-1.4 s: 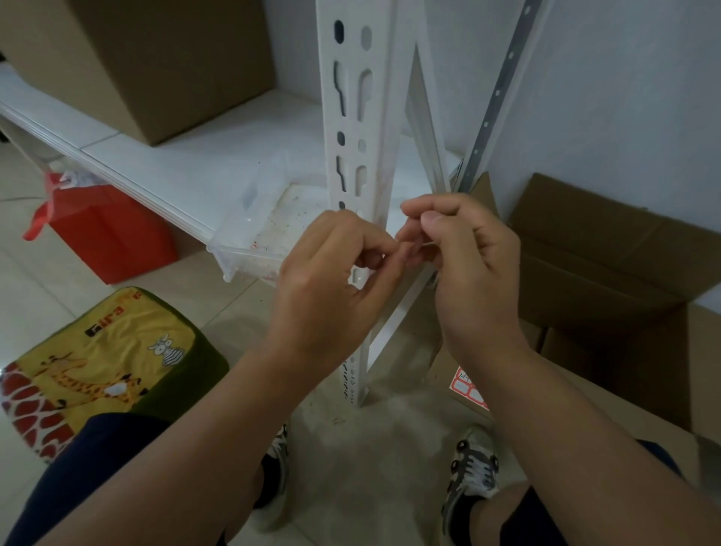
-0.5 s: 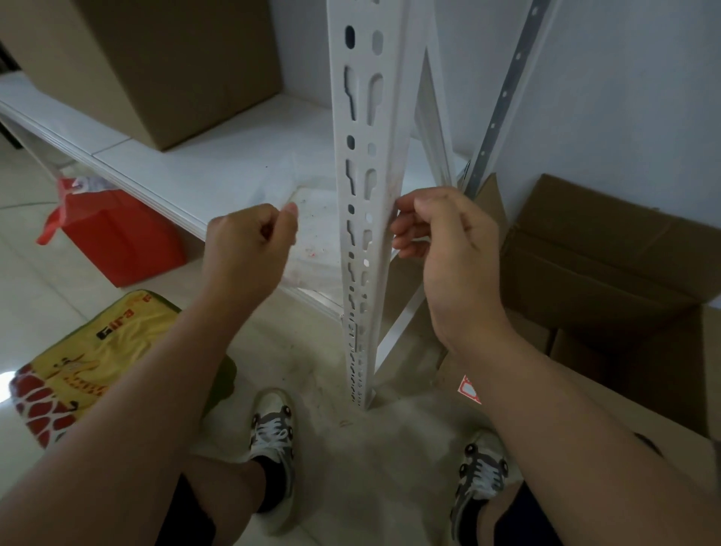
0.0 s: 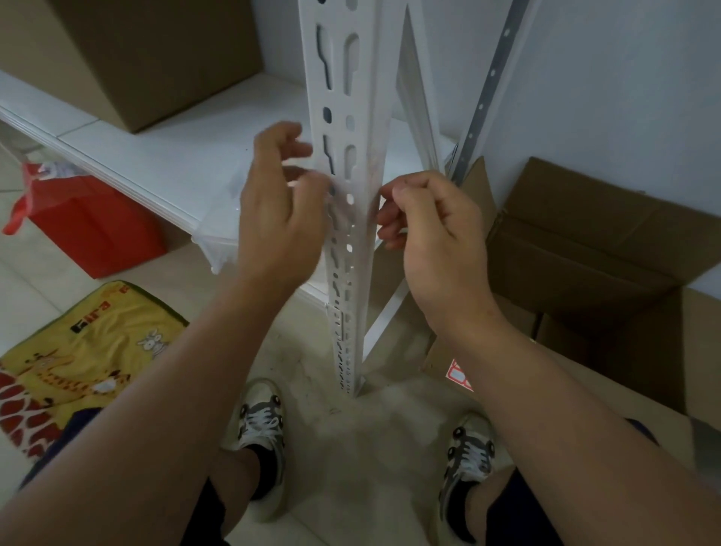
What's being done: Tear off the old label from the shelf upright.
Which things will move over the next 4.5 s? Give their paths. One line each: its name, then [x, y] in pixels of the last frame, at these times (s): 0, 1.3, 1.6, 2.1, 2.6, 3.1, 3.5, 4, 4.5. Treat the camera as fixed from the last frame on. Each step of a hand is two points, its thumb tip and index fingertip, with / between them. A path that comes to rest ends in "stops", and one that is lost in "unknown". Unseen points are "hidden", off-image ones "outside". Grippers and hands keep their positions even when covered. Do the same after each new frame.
left hand: [314, 165]/[307, 134] [372, 197]/[284, 106] [368, 175]/[278, 107] [383, 152]/[305, 113] [392, 142]/[290, 76] [398, 142]/[284, 69] [363, 161]/[286, 74] [359, 167]/[284, 81] [382, 169]/[281, 72]
right hand: [401, 190]/[376, 204] [398, 198]/[375, 219] [399, 193]/[375, 222] [402, 192]/[376, 223] [397, 174]/[349, 197] [391, 175]/[360, 219] [381, 170]/[363, 171] [387, 167]/[364, 182] [430, 173]/[392, 181]

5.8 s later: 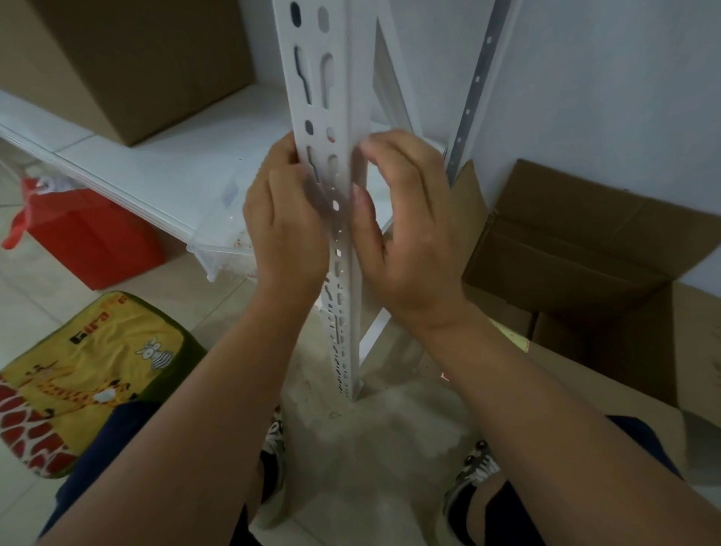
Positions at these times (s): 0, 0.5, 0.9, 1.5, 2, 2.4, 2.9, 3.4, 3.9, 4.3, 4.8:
left hand: [292, 166]/[333, 162] [300, 175]/[324, 186] [301, 179]/[324, 188] [308, 180]/[329, 186] [314, 180]/[334, 179] [315, 183]/[335, 184] [320, 191]/[285, 134] [361, 198]/[354, 164] [366, 197]/[371, 185] [340, 179]/[350, 180] [263, 158]/[278, 212]
right hand: [363, 190]/[374, 162] [354, 199]/[369, 156] [349, 218]/[364, 177] [351, 204]/[366, 166] [352, 209]/[365, 171] [353, 212]/[361, 175] [391, 209]/[378, 206] [427, 192]/[398, 182] [433, 207]/[409, 195] [426, 197]/[390, 193] [406, 199]/[395, 206]

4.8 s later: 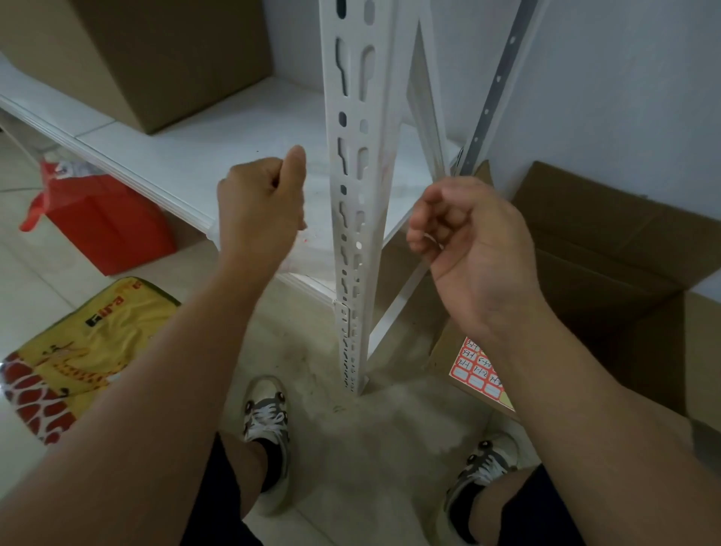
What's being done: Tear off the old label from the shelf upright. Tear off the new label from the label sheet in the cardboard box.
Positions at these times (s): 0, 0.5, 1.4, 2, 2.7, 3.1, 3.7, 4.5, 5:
yellow label sheet with red-bordered stickers: [480, 373] [480, 373] [480, 373] [480, 373] [480, 373] [608, 361] outside outside outside
small red-bordered label marked 6-3-3: hidden hidden hidden hidden [516, 353] [504, 353] [541, 337] [610, 252] [590, 240]
left hand: [292, 149]/[303, 203] [297, 157]/[307, 190] [395, 193]/[310, 106] [354, 201]/[356, 172] [514, 308]/[505, 301] [522, 334]/[481, 296] [541, 293]/[534, 287] [593, 250]/[576, 242] [560, 241]/[555, 227]
right hand: [436, 194]/[425, 200] [342, 224]/[389, 133] [408, 201]/[428, 152] [400, 209]/[391, 209] [588, 281]/[584, 292] [597, 302]/[610, 275] [651, 289]/[665, 303] [636, 247]/[622, 245] [624, 230]/[620, 219]

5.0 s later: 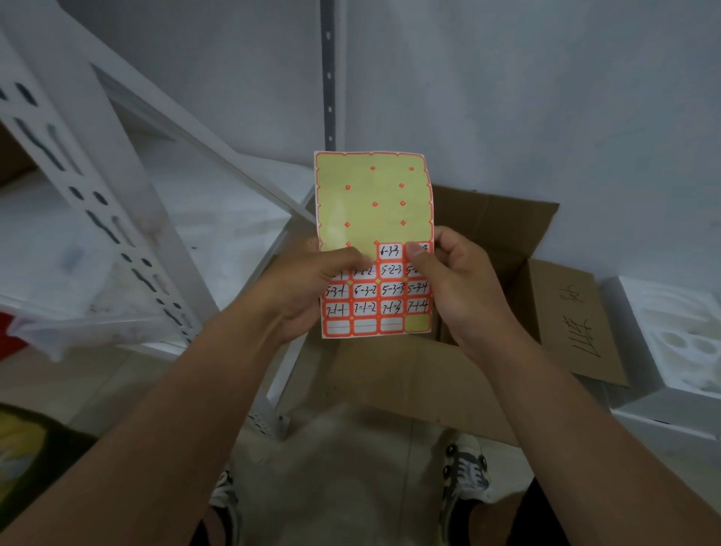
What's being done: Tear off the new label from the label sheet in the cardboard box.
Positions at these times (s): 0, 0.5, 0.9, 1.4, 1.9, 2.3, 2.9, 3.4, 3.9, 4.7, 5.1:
left hand: [370, 257]/[368, 243] [368, 256]/[368, 243] [375, 250]/[369, 236] [382, 257]/[369, 241] [386, 257]/[376, 244] [379, 247]/[383, 248] [364, 226]/[375, 243] [373, 240]/[373, 239] [382, 240]/[378, 239] [369, 237]/[372, 234] [396, 243]/[382, 245]
right hand: [412, 238]/[408, 229] [383, 258]/[390, 240] [391, 264]/[394, 253] [391, 264]/[385, 271] [391, 262]/[391, 263] [387, 257]/[400, 258] [390, 252]/[389, 248] [391, 251]/[388, 242] [393, 256]/[390, 262] [397, 253]/[388, 254] [398, 251]/[388, 248]

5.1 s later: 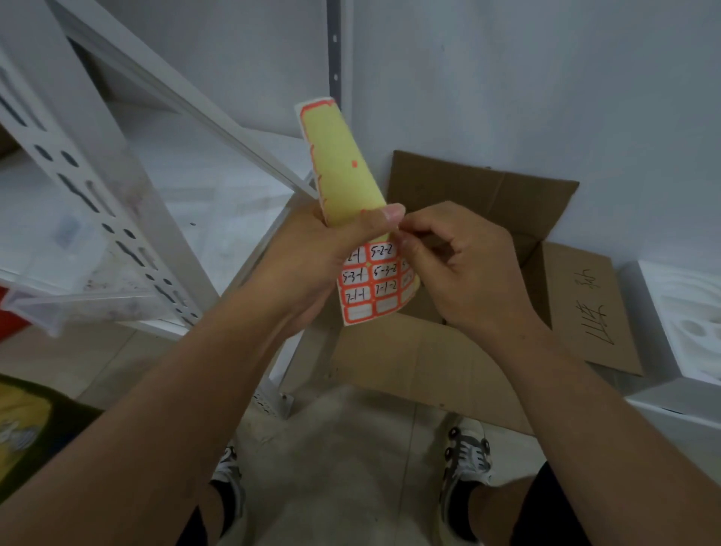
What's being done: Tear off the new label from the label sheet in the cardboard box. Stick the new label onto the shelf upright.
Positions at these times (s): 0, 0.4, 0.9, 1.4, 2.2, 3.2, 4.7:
yellow label sheet with red-bordered stickers: [360, 209] [357, 209] [362, 216] [364, 223] [385, 264] [415, 344] [386, 322]
small red-bordered label marked 6-3-3: hidden [397, 219] [403, 218] [415, 209] [446, 194] [466, 207] [276, 187]
left hand: [401, 216]/[386, 220] [385, 204]/[368, 186] [381, 210]/[369, 187] [378, 208]/[365, 186] [380, 257]/[378, 243] [397, 307]/[386, 287] [264, 183]/[271, 152]
right hand: [403, 226]/[393, 224] [387, 234]/[399, 218] [406, 221]/[407, 222] [420, 202]/[422, 202] [460, 194]/[445, 201] [469, 210]/[472, 190] [288, 196]/[282, 200]

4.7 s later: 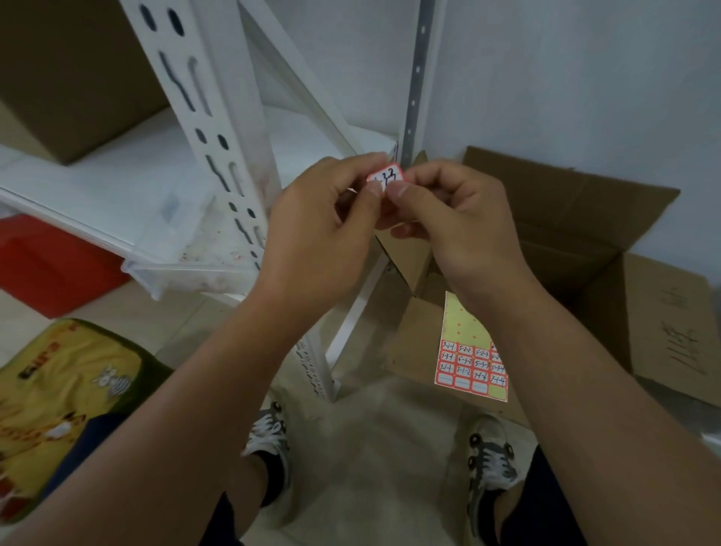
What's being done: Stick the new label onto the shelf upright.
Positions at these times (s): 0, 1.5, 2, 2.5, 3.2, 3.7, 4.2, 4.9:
small red-bordered label marked 6-3-3: [385, 178] [352, 125] [291, 154] [295, 164] [279, 164] [273, 161] [277, 162] [271, 161]
left hand: [378, 173]/[385, 143] [233, 125]/[252, 139] [240, 179]/[160, 97] [271, 169]/[158, 117] [257, 176]/[162, 109] [261, 161]/[169, 110] [263, 160]/[166, 109] [252, 158]/[164, 111]
right hand: [395, 187]/[387, 191] [371, 135]/[358, 145] [306, 164]/[295, 169] [306, 174]/[300, 181] [290, 179]/[282, 182] [288, 177]/[280, 181] stops

